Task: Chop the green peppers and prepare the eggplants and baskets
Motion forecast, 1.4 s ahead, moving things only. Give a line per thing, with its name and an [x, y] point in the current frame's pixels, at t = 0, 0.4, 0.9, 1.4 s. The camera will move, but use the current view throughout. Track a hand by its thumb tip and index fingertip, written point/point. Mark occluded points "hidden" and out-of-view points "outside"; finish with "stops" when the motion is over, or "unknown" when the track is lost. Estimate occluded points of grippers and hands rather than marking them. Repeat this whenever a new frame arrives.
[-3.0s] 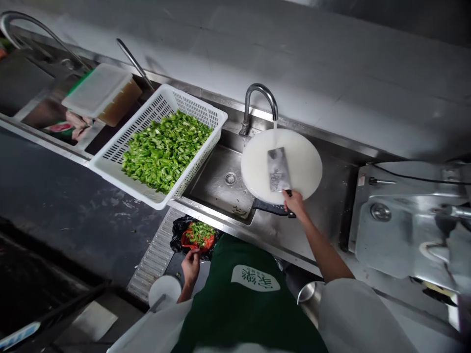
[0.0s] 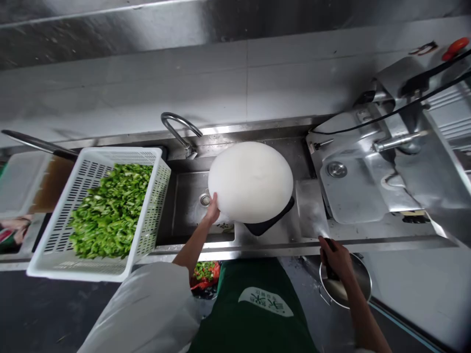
cleaver with black handle: [313, 216] [301, 197] [254, 194] [254, 181]
left hand: [216, 191]/[221, 190] [216, 209]/[217, 207] [185, 259]/[188, 255] [183, 267]/[189, 262]
right hand: [318, 238]/[323, 253] [304, 216]/[307, 225] [254, 209]/[260, 218] [263, 199]/[268, 207]

